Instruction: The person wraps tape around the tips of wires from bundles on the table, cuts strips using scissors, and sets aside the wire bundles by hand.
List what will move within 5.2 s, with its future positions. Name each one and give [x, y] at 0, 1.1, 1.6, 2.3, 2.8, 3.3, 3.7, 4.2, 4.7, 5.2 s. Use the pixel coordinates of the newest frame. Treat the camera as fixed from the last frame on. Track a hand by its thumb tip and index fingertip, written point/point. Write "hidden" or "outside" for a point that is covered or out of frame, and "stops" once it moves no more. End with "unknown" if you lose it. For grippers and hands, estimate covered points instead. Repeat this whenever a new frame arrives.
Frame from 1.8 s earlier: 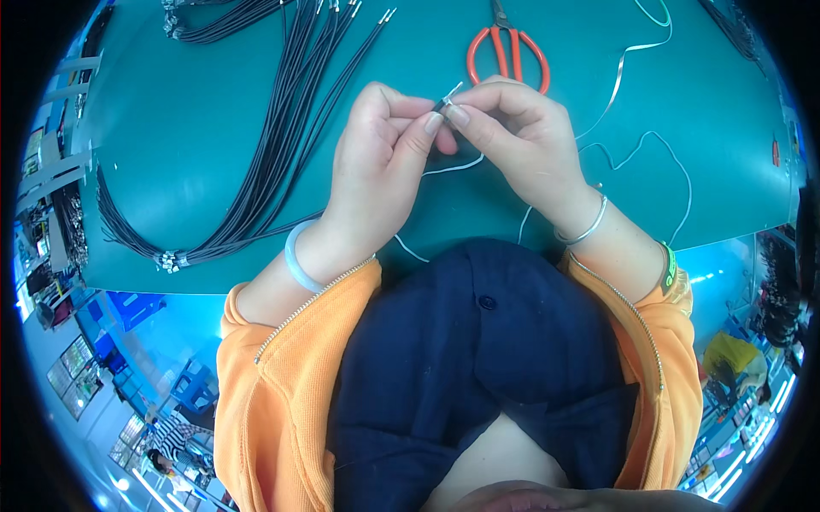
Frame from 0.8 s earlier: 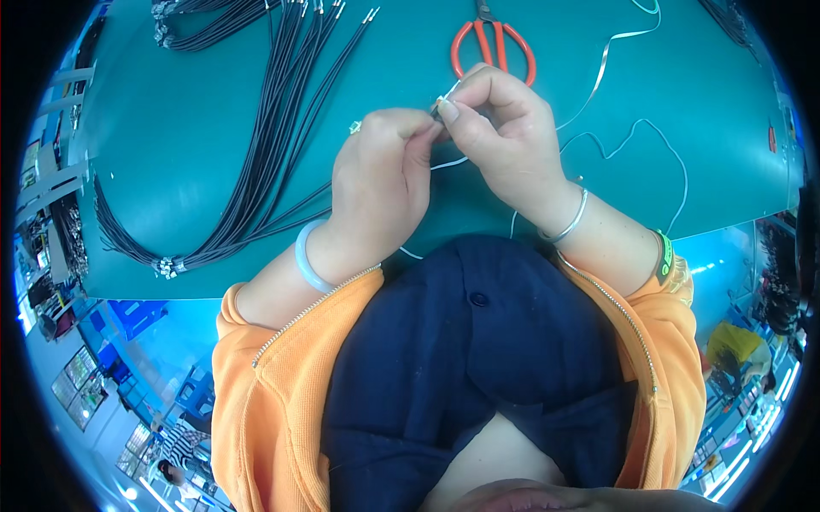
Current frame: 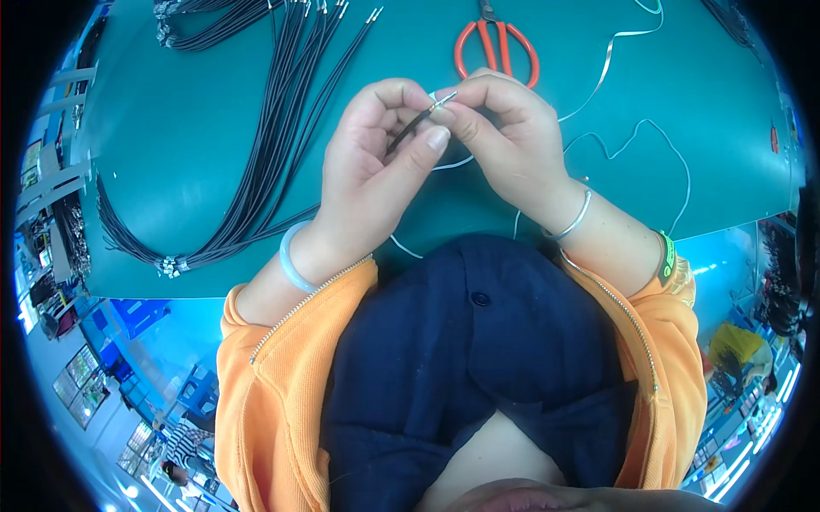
white tape strip: [460, 163] [429, 168] [448, 169] [520, 172] [545, 160] [583, 165] [740, 273] [755, 254] [715, 264] [694, 257]
single black wire: [415, 123] [426, 137] [429, 115] [423, 111] [419, 109] [434, 114] [412, 71] [392, 50] stops
left hand: [435, 129]/[429, 100] [403, 147]/[392, 129] [417, 137]/[405, 140] [483, 121]/[471, 120] [521, 117]/[517, 119] [547, 119]/[548, 125] [703, 210]/[695, 194] [769, 266]/[759, 208] unknown
right hand: [443, 112]/[440, 108] [414, 133]/[413, 125] [436, 127]/[431, 115] [505, 118]/[496, 107] [550, 108]/[543, 90] [566, 111]/[550, 98] [767, 215]/[761, 178] [783, 211]/[774, 166] [752, 213]/[736, 162] [726, 206]/[702, 157]

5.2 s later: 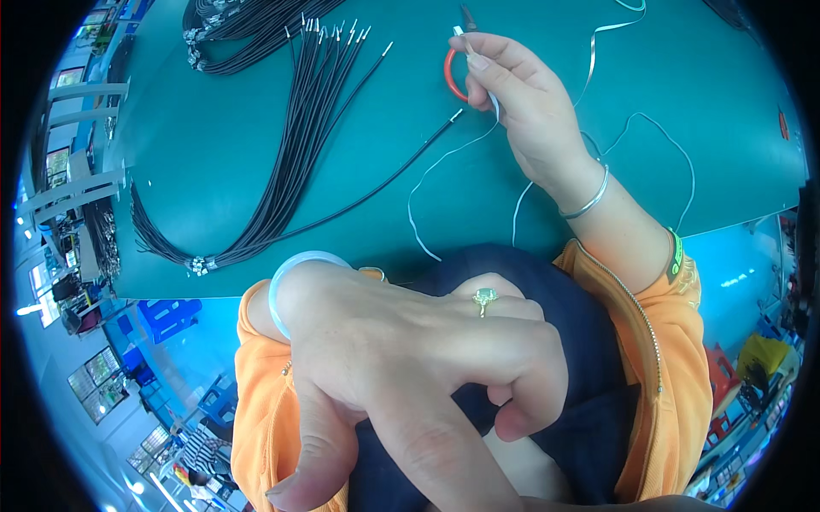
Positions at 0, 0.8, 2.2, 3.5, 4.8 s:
white tape strip: [496, 120] [414, 87] [484, 83] [422, 110] [442, 141]
single black wire: [429, 143] [429, 143] [432, 131] [415, 105] [421, 112]
left hand: outside [410, 71]/[409, 51] [417, 93]/[415, 80] [370, 83]/[376, 77] [330, 123]/[335, 114]
right hand: [476, 58]/[451, 42] [425, 76]/[415, 74] [476, 20]/[468, 18] [396, 66]/[393, 63] [396, 63]/[424, 21]

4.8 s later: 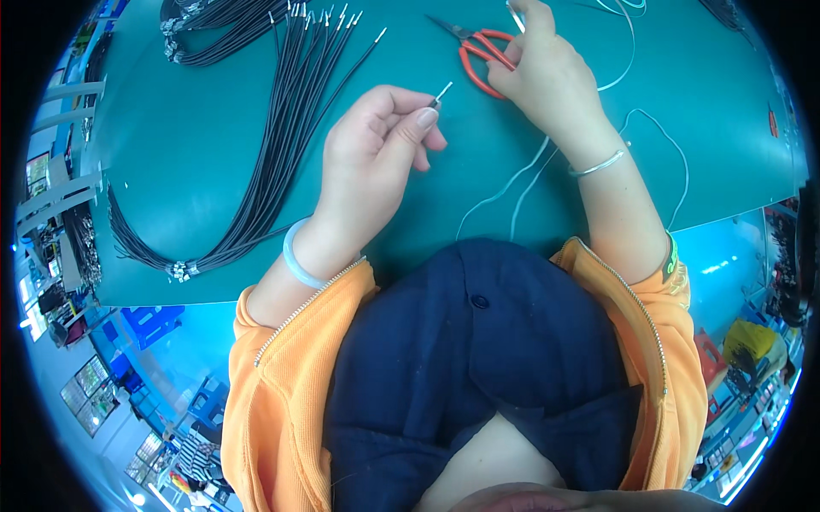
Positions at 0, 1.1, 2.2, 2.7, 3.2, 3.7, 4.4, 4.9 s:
orange-handled scissors: [477, 45] [351, 112] [357, 120] [357, 118] [363, 132] [414, 67] [461, 53] [461, 53]
white tape strip: [538, 154] [272, 156] [284, 186] [288, 183] [302, 189] [384, 164] [392, 140] [413, 169]
single black wire: [432, 105] [219, 102] [198, 130] [201, 125] [202, 142] [217, 114] [284, 88] [296, 100]
left hand: [428, 118]/[428, 106] [232, 105]/[245, 97] [227, 127]/[227, 103] [228, 125]/[226, 107] [237, 135]/[231, 104] [232, 114]/[263, 94] [304, 95]/[319, 84] [335, 108]/[332, 79]
right hand: [494, 56]/[526, 16] [250, 116]/[276, 116] [254, 175]/[276, 127] [259, 166]/[275, 124] [271, 177]/[279, 133] [338, 100]/[351, 57] [351, 70]/[345, 74] [349, 102]/[339, 96]

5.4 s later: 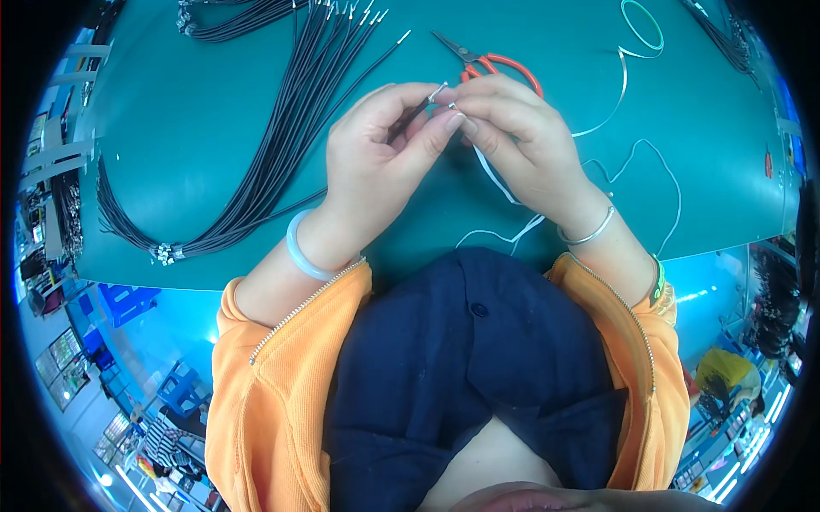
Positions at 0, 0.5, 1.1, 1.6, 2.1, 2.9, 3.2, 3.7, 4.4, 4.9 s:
white tape strip: [497, 179] [510, 191] [515, 194] [535, 193] [566, 187] [573, 188] [577, 192] [589, 196] [588, 182] [594, 201]
single black wire: [416, 110] [428, 98] [460, 110] [490, 109] [519, 104] [529, 116] [530, 121] [541, 122] [540, 123] [555, 148]
left hand: [444, 122]/[439, 97] [448, 110]/[445, 88] [465, 123]/[462, 112] [494, 117]/[487, 118] [526, 111]/[520, 101] [536, 121]/[539, 110] [551, 133]/[545, 111] [547, 127]/[526, 98] [546, 118]/[522, 96] [579, 164]/[564, 143]
right hand: [463, 127]/[451, 110] [487, 124]/[482, 121] [481, 127]/[479, 120] [505, 129]/[506, 123] [537, 126]/[536, 122] [547, 128]/[543, 125] [551, 128]/[547, 125] [564, 134]/[558, 129] [558, 129]/[550, 121] [567, 151]/[565, 136]

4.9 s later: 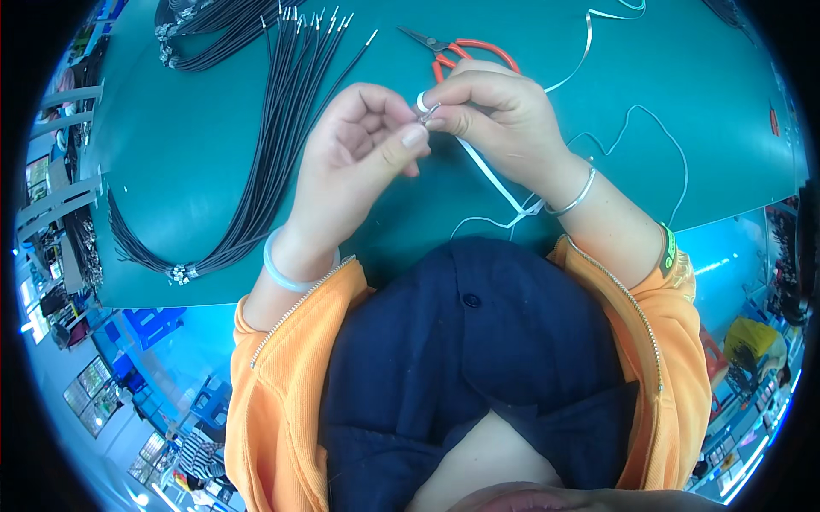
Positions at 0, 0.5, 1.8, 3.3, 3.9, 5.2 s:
white tape strip: [489, 175] [538, 184] [495, 132] [637, 313] [764, 349] [649, 122]
single black wire: [420, 122] [413, 110] [418, 109] [413, 108] [380, 47] [380, 47]
left hand: [429, 134]/[410, 114] [457, 111]/[438, 103] [408, 94]/[390, 79] [415, 226]/[415, 206] unknown
right hand: [432, 121]/[429, 104] [480, 103]/[476, 81] [432, 63]/[423, 51] [624, 161]/[575, 108] unknown

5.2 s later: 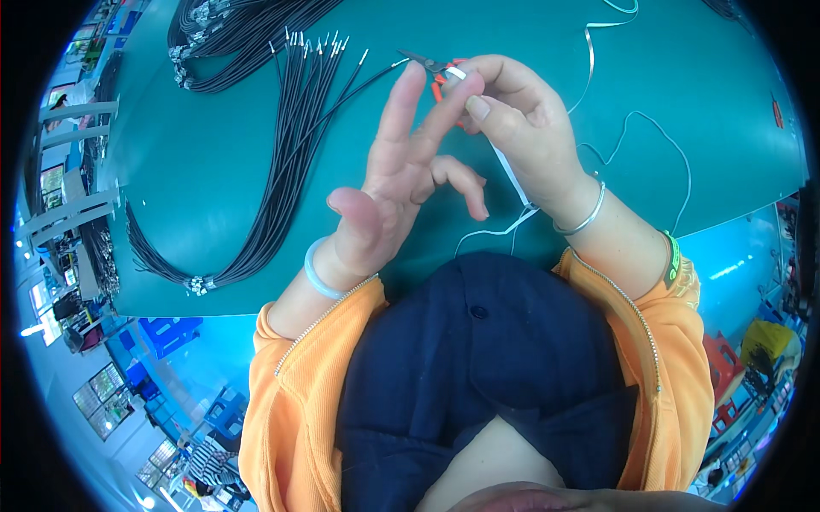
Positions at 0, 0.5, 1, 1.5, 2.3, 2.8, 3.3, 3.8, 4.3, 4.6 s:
white tape strip: [509, 173] [505, 170] [509, 182] [508, 180] [447, 175] [439, 185] [390, 308] outside hidden hidden
bundle of black wires: [277, 215] [277, 215] [277, 215] [277, 215] [277, 215] [277, 215] [277, 215] [141, 434] [123, 487] [124, 476]
right hand: [471, 102]/[450, 80] [469, 96]/[457, 84] [475, 109]/[456, 94] [473, 111]/[455, 96] [422, 126]/[413, 116] [420, 128]/[409, 120] [365, 232]/[353, 205] outside/[163, 496] unknown

